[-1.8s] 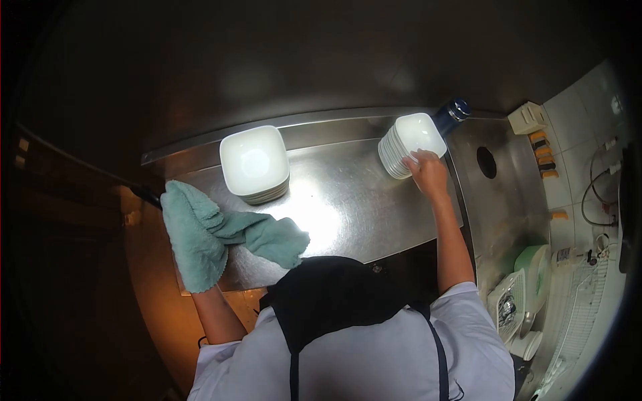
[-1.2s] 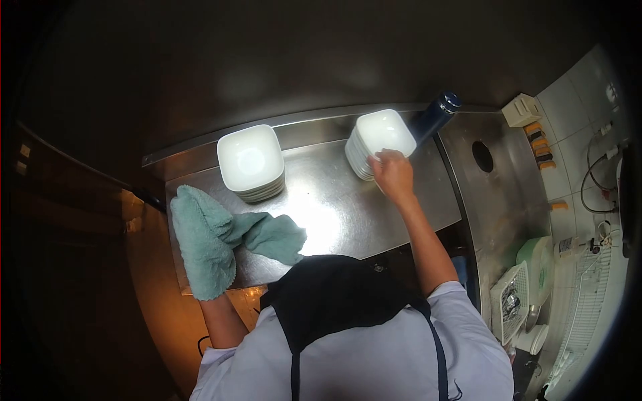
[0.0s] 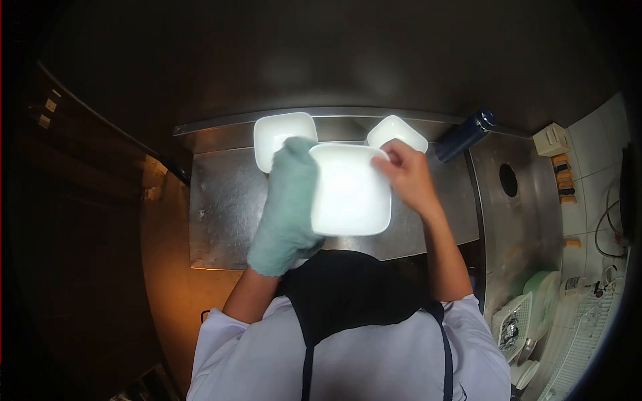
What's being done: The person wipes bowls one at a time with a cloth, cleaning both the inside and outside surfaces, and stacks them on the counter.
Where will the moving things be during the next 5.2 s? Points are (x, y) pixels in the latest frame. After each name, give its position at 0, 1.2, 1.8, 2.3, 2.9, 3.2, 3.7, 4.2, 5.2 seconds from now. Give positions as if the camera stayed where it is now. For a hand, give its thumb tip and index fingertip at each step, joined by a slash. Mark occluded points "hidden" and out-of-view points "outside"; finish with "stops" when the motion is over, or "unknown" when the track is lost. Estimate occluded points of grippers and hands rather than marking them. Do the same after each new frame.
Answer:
teal cloth: (286, 211) (250, 215) (251, 214) (234, 201) (277, 212) (267, 194) (254, 194) (236, 180) (237, 236)
white square bowl: (348, 189) (262, 149) (267, 179) (255, 161) (246, 172) (258, 158) (275, 142) (274, 133) (274, 133)
white square bowl: (397, 134) (397, 134) (397, 134) (397, 134) (397, 134) (397, 134) (397, 134) (397, 134) (308, 198)
left hand: (336, 191)/(322, 155) (265, 176)/(247, 166) (242, 169)/(254, 150) (227, 179)/(232, 166) (214, 163)/(218, 156) (265, 170)/(257, 155) (244, 125)/(246, 124) (226, 133)/(233, 135) (289, 202)/(273, 162)
right hand: (378, 160)/(382, 159) (286, 208)/(277, 196) (287, 158)/(291, 143) (282, 196)/(276, 157) (274, 209)/(266, 191) (278, 158)/(261, 167) (295, 256)/(288, 236) (372, 177)/(376, 161) (329, 247)/(320, 223)

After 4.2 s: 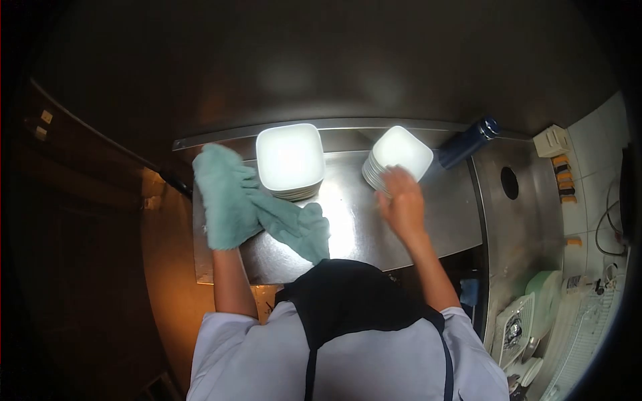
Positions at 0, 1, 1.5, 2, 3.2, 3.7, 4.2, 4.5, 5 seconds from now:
teal cloth: (246, 204) (252, 265) (232, 275) (255, 249) (244, 252) (258, 245) (255, 239) (256, 222) (241, 202)
white square bowl: (403, 152) (320, 217) (324, 202) (217, 193) (277, 195) (269, 192) (262, 189) (283, 151) (289, 150)
left hand: (232, 156)/(240, 156) (306, 233)/(286, 188) (297, 248)/(243, 198) (188, 234)/(193, 202) (243, 213)/(241, 192) (270, 211)/(260, 191) (233, 187)/(219, 167) (240, 149)/(243, 141) (227, 150)/(225, 150)
right hand: (380, 192)/(384, 176) (344, 270)/(335, 248) (312, 261)/(309, 219) (365, 229)/(359, 178) (294, 250)/(284, 240) (275, 285)/(254, 230) (294, 262)/(289, 249) (305, 274)/(292, 260) (348, 234)/(345, 214)

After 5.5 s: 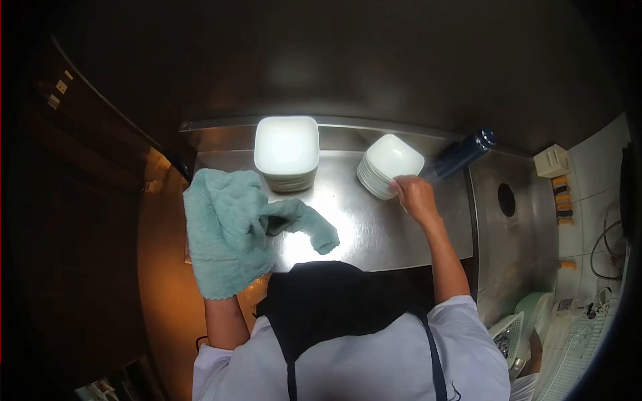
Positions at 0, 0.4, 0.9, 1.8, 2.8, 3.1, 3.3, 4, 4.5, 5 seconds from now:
teal cloth: (239, 229) (298, 256) (280, 250) (282, 244) (245, 228) (215, 232) (224, 225) (235, 228) (248, 216) (244, 207)
white square bowl: (395, 158) (405, 158) (399, 158) (262, 186) (229, 185) (217, 201) (222, 207) (239, 227) (219, 202) (261, 145)
left hand: (213, 192)/(222, 177) (298, 236)/(272, 202) (264, 232)/(252, 202) (244, 198)/(234, 168) (236, 203)/(245, 185) (224, 209)/(227, 179) (234, 198)/(236, 172) (234, 202)/(231, 184) (231, 197)/(232, 182) (251, 169)/(249, 158)
right hand: (394, 185)/(398, 186) (392, 190)/(398, 188) (417, 154)/(425, 154) (318, 267)/(310, 247) (251, 185)/(251, 160) (268, 204)/(270, 190) (230, 199)/(230, 185) (242, 269)/(233, 218) (243, 260)/(230, 232) (267, 221)/(260, 212)

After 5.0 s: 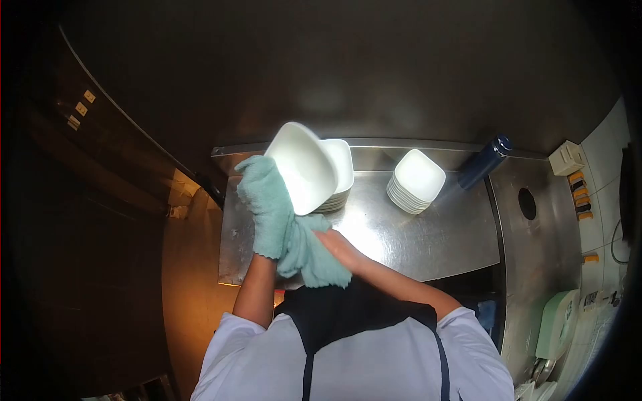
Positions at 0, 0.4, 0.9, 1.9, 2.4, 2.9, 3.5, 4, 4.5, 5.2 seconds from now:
teal cloth: (286, 229) (301, 225) (291, 240) (316, 237) (258, 249) (232, 257) (236, 251) (260, 249) (266, 253) (263, 242)
white square bowl: (301, 168) (312, 158) stops
white square bowl: (419, 175) (419, 175) (419, 175) (351, 186) (341, 197) (219, 208) (264, 196) (283, 202) (294, 211) (281, 209)
left hand: (292, 192)/(289, 181) (304, 207)/(301, 197) (283, 195)/(285, 197) (344, 216)/(336, 197) (292, 219)/(283, 195) (181, 245)/(186, 230) (221, 210)/(214, 198) (245, 224)/(266, 207) (277, 240)/(268, 218) (263, 221)/(256, 206)
right hand: (309, 241)/(301, 233) (338, 238)/(331, 242) (358, 226)/(356, 245) (358, 233)/(351, 224) (335, 242)/(330, 214) (309, 226)/(304, 188) (258, 228)/(259, 233) (290, 205)/(282, 183) (307, 224)/(304, 211) (298, 266)/(290, 236)

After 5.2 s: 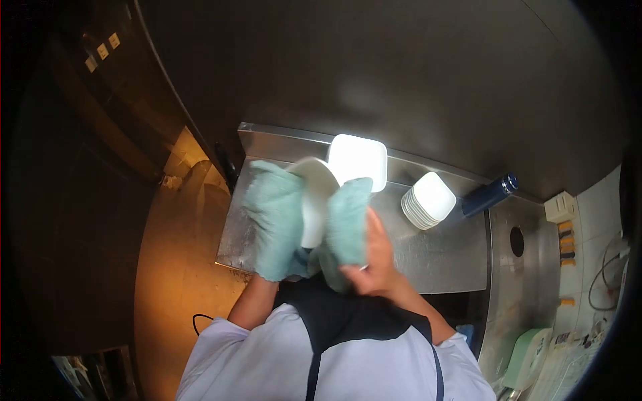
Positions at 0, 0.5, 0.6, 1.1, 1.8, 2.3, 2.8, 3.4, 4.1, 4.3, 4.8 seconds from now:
teal cloth: (301, 229) (335, 225) (303, 224) (328, 202) (322, 211) (334, 229) (340, 230) (305, 229) (269, 241) (275, 240) (290, 229)
white square bowl: (314, 198) (313, 214) (307, 188) (363, 161) stops
white square bowl: (434, 195) (434, 195) (434, 195) (434, 195) (434, 195) (435, 194) (440, 198) (379, 219) (286, 182) (297, 218) (315, 192)
left hand: (299, 207)/(293, 191) (317, 202)/(315, 188) (302, 189)/(299, 174) (338, 138)/(338, 138) (307, 168)/(312, 180) (346, 216)/(343, 221) (379, 228)/(374, 223) (333, 198)/(335, 180) (259, 201)/(262, 182) (273, 204)/(270, 183) (297, 212)/(292, 194)
right hand: (343, 258)/(342, 227) (355, 204)/(335, 196) (341, 227)/(327, 218) (360, 243)/(347, 238) (435, 220)/(436, 217) (434, 221)/(434, 220) (445, 230)/(445, 224) (349, 260)/(352, 226) (279, 228)/(274, 207) (297, 190)/(303, 170) (297, 218)/(304, 205)

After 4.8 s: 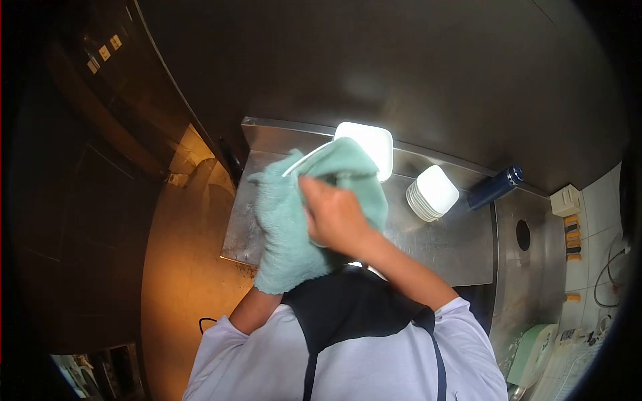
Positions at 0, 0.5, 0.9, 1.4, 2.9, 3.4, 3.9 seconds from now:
teal cloth: (299, 219) (319, 212) (299, 220) (297, 200) (325, 216) (301, 233) (280, 227)
white square bowl: (323, 182) (329, 238) (300, 181) (332, 160) (363, 146) stops
white square bowl: (437, 189) (437, 189) (437, 189) (437, 189) (422, 191) (373, 214) (241, 179)
left hand: (305, 201)/(301, 184) (326, 195)/(322, 175) (303, 182)/(303, 169) (313, 155)/(311, 146) (351, 199)/(342, 179) (357, 207)/(352, 175) (218, 195)/(213, 179)
right hand: (306, 207)/(312, 194) (368, 231)/(355, 183) (341, 234)/(331, 208) (334, 222)/(325, 224) (433, 232)/(432, 223) (354, 244)/(362, 202) (406, 223)/(403, 184)

